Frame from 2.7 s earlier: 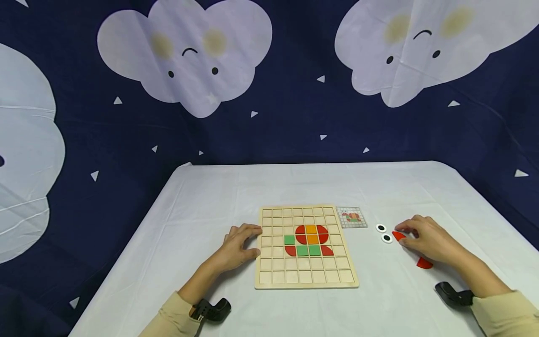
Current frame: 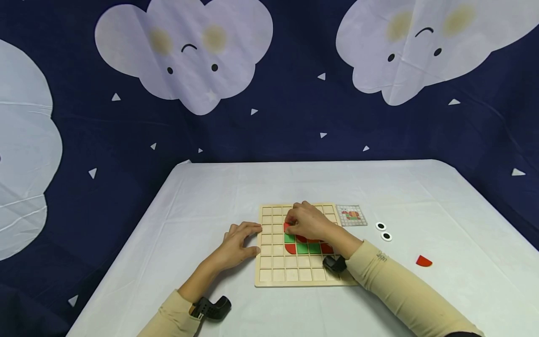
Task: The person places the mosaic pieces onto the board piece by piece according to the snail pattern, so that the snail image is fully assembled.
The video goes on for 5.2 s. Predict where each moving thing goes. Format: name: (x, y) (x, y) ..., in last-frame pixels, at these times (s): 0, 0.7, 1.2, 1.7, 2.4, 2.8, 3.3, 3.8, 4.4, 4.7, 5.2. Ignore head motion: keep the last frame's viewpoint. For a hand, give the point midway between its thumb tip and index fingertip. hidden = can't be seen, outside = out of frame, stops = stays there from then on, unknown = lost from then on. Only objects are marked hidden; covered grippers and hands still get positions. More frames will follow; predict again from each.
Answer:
red quarter-circle mosaic piece: (424, 261) (424, 261) (424, 262) (424, 262) (413, 257) (414, 256) (389, 244) (312, 224) (279, 223) (278, 226) (278, 228)
right hand: (287, 229) (310, 225) (392, 245) (430, 269) (409, 261) (418, 260) (392, 246) (317, 226) (282, 226) (280, 229) (280, 230)

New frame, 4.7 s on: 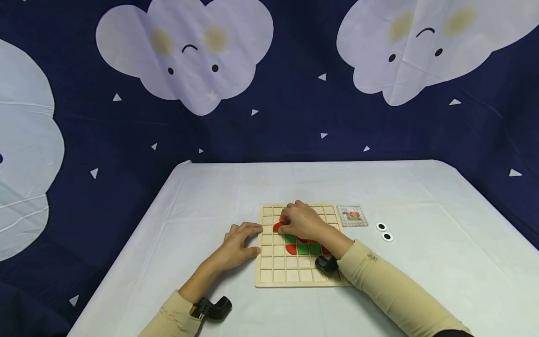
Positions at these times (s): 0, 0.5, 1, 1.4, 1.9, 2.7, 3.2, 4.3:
round black-and-white eye piece: (387, 236) (387, 236) (387, 236) (387, 236) (387, 236) (387, 236) (387, 237) (295, 215)
right hand: (281, 229) (280, 230) (280, 231) (303, 217) (361, 222) (388, 238) (388, 239) (296, 218)

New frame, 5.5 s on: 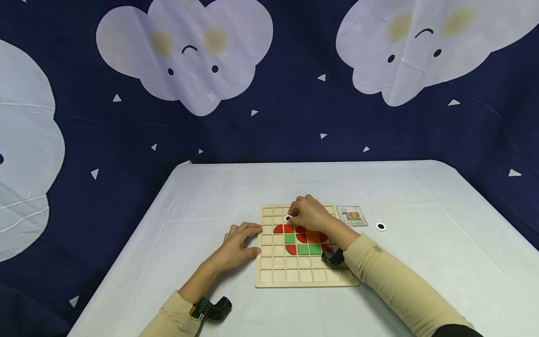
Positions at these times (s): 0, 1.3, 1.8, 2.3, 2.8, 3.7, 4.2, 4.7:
round black-and-white eye piece: (381, 227) (381, 227) (381, 227) (379, 226) (339, 215) (277, 215) (277, 217) hidden
right hand: (289, 221) (374, 222) (381, 227) (380, 227) (340, 216) (277, 218) (277, 221) unknown

